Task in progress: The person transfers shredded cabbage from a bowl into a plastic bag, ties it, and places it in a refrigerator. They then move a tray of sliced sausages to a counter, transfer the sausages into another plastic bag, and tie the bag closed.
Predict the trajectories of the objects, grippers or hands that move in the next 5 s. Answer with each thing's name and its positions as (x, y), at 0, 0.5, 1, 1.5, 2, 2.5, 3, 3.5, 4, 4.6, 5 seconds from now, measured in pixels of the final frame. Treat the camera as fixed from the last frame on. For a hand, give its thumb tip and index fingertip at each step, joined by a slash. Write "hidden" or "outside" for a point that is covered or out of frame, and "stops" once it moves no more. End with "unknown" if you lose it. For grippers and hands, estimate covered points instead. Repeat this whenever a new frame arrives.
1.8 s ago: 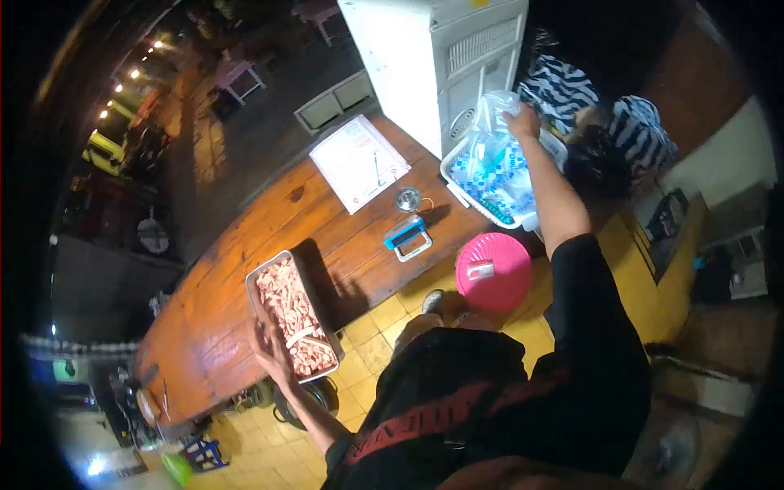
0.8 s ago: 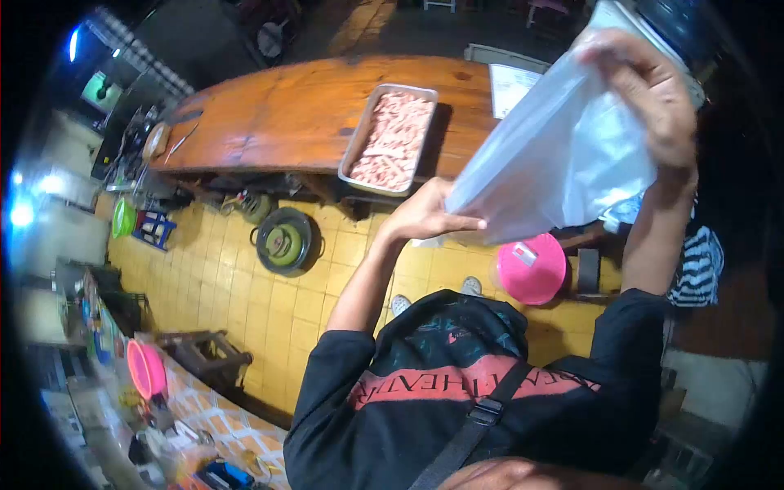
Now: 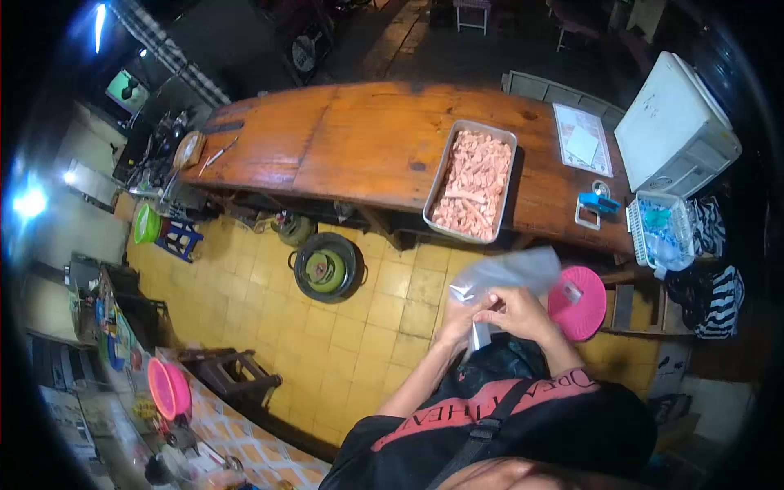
clear plastic bag: (505, 276) (501, 170) (499, 141) (437, 129) (441, 151) (467, 61) (462, 73) (454, 76) (462, 85) (465, 108) (459, 110)
left hand: (493, 293)/(485, 280) (423, 178)/(412, 178) (468, 156)/(463, 124) (395, 130)/(389, 128) (393, 136)/(400, 135) (402, 63)/(408, 65) (428, 61)/(435, 61) (447, 73)/(450, 72) (435, 117)/(442, 102) (441, 152)/(438, 139) (442, 155)/(438, 143)
right hand: (480, 313)/(490, 305) (573, 169)/(578, 172) (479, 149)/(480, 139) (487, 136)/(488, 129) (491, 159)/(493, 154) (491, 90)/(498, 85) (505, 83)/(504, 74) (497, 95)/(505, 84) (507, 111)/(507, 93) (504, 142)/(509, 129) (507, 139)/(511, 139)

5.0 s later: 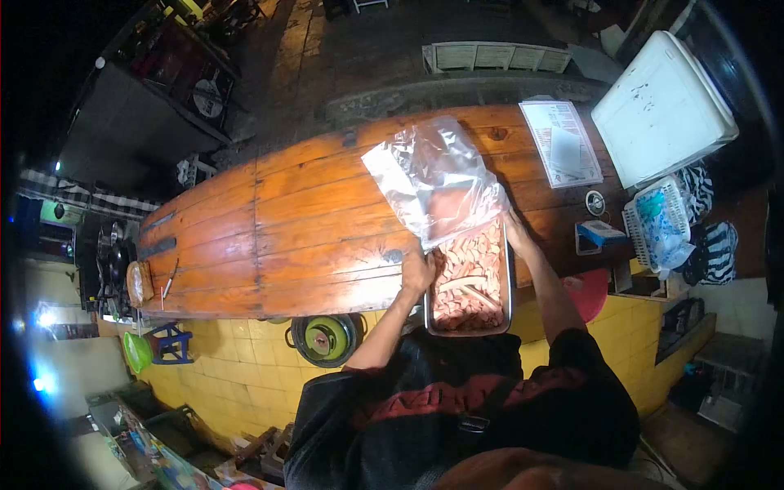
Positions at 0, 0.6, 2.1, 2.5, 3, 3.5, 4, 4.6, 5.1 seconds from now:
clear plastic bag: (435, 180) (439, 172) (413, 219) (412, 231) (407, 241) (398, 241) (400, 236) stops
rectangular metal tray: (467, 261) (465, 264) (458, 280) (455, 285) (454, 287) (443, 281) (441, 263) (439, 259) (436, 257)
pile of sliced sausages: (467, 267) (467, 266) (482, 272) (480, 277) (483, 277) (470, 272) (465, 258) (464, 257) (460, 247)
left hand: (428, 250)/(419, 234) (418, 225)/(407, 216) (433, 272)/(427, 262) (441, 289)/(438, 271) (454, 290)/(450, 271) (455, 289)/(441, 262) (439, 280)/(440, 265) (443, 279)/(443, 268) (451, 276)/(457, 268)
right hand: (503, 206)/(504, 197) (497, 191)/(493, 191) (464, 202)/(460, 204) (461, 205)/(455, 206) (457, 204)/(449, 206) (451, 200)/(442, 204) (441, 191)/(439, 198) (429, 189)/(430, 194) (424, 185)/(424, 190)

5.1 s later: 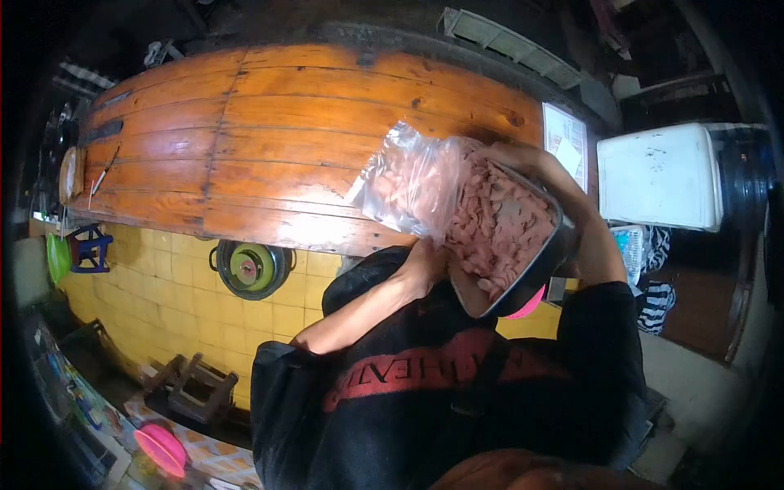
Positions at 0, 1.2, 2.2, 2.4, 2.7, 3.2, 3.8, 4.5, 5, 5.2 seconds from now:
rectangular metal tray: (496, 229) (495, 225) (508, 223) (513, 222) (522, 228) (514, 216) (521, 215) (523, 216) (525, 215) (515, 215)
pile of sliced sausages: (488, 220) (467, 209) (463, 202) (447, 188) (438, 186) (434, 183) (430, 183) (423, 183) (417, 187) (414, 178)
left hand: (451, 243)/(457, 236) (455, 245)/(456, 231) (458, 247)/(468, 240) (474, 232)/(486, 229) (474, 252)/(487, 244) (478, 239)/(487, 222) (484, 237)/(489, 239) (483, 260)/(491, 256) (479, 237)/(486, 235) (448, 206)/(461, 216)
right hand: (489, 146)/(477, 150) (468, 141)/(468, 142) (484, 132)/(474, 142) (479, 135)/(481, 143) (487, 127)/(479, 137) (499, 128)/(481, 131) (487, 114)/(470, 125) (453, 129)/(476, 117) (500, 136)/(511, 117) (551, 175)/(542, 140)

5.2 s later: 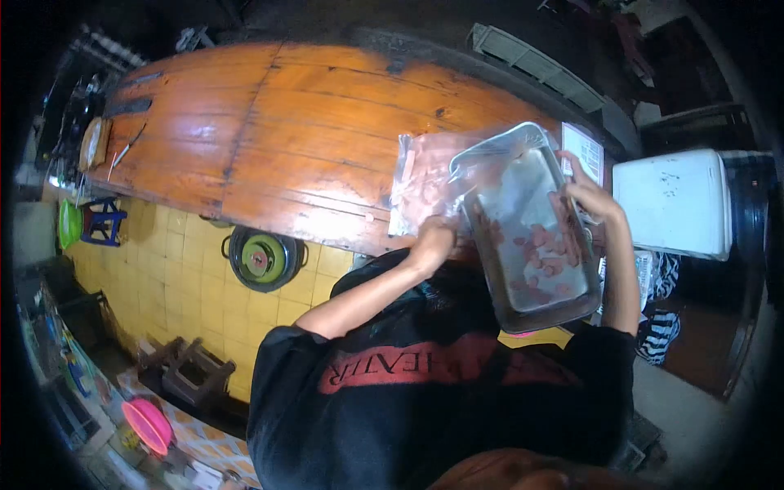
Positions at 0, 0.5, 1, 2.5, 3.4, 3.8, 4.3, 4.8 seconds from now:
clear plastic bag: (435, 180) (463, 161) (459, 169) (464, 172) (478, 177) (484, 178) stops
pile of sliced sausages: (432, 181) (464, 168) (461, 171) (466, 171) (487, 173) stops
left hand: (462, 210)/(474, 223) (427, 147)/(438, 160) (422, 186)/(419, 191) (429, 199)/(428, 193) (436, 197)/(432, 190) (444, 190)/(439, 185) stops
right hand: (564, 188)/(558, 155) (577, 229)/(573, 218) (561, 219)/(555, 222) (526, 217)/(524, 207) (539, 181)/(562, 179) (517, 188)/(532, 173) (500, 180)/(496, 168) (496, 181)/(493, 172)

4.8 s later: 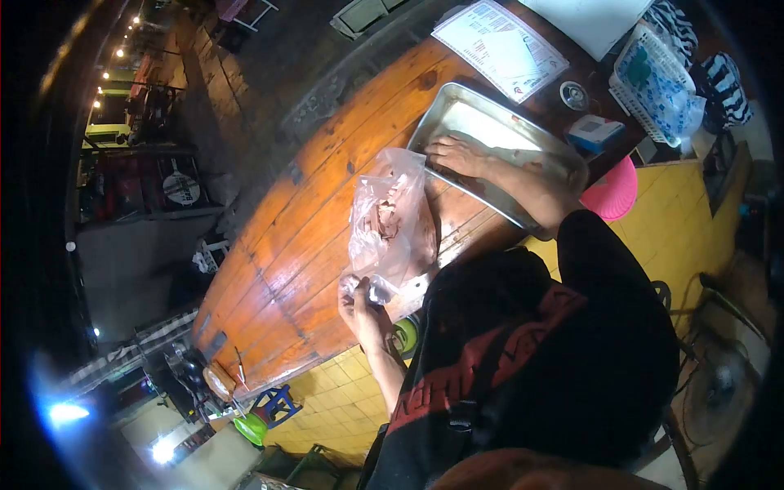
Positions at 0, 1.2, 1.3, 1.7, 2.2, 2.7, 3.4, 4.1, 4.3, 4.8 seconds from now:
clear plastic bag: (391, 225) (378, 230) (379, 230) (381, 230) (382, 234) (382, 235) (361, 229) (374, 230) (376, 236) (379, 236)
pile of sliced sausages: (390, 217) (379, 218) (381, 227) (383, 223) (383, 225) (383, 228) (362, 225) (373, 227) stops
left hand: (363, 276)/(357, 279) (383, 286)/(360, 271) (378, 288)/(358, 272) (375, 278)/(358, 264) (373, 280)/(357, 267) (369, 284)/(352, 273) (374, 295)/(351, 282) (371, 295)/(352, 283) (368, 295)/(348, 283) (361, 279)/(346, 266)
right hand: (439, 160)/(430, 157) (368, 232)/(357, 226) (411, 201)/(394, 188) (534, 157)/(535, 154) (534, 185)/(539, 163) (505, 187)/(498, 163) (478, 178)/(469, 173) (485, 179)/(479, 175) (474, 164)/(472, 163) outside

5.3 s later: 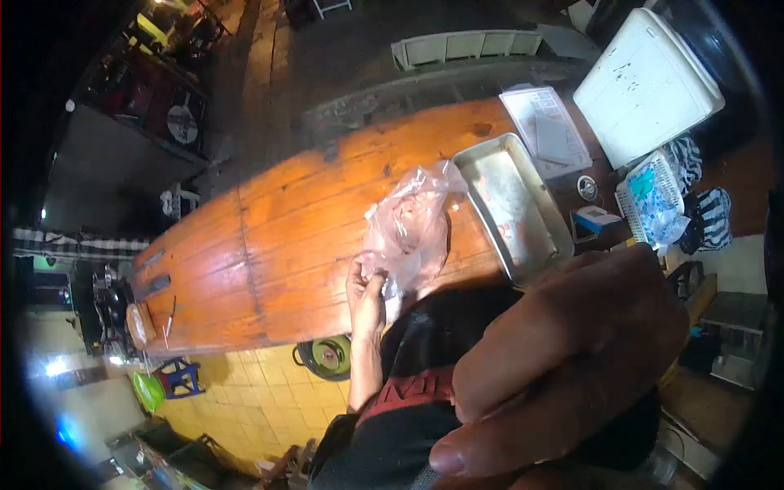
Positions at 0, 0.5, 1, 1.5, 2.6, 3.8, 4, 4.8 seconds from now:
rectangular metal tray: (513, 206) (513, 206) (513, 206) (509, 203) (529, 196) (479, 210) stops
left hand: (383, 272)/(372, 253) (410, 280)/(389, 261) (388, 268)/(375, 253) (389, 266)/(375, 250) (395, 259)/(381, 243) (384, 247)/(373, 234) (390, 244)/(377, 231) (386, 254)/(374, 237)
right hand: (500, 458)/(449, 460) (408, 229)/(404, 226) (490, 188)/(488, 171) (488, 211)/(476, 202) (437, 230)/(430, 221) (461, 229)/(447, 211) (465, 240)/(456, 232) (489, 241)/(488, 224)

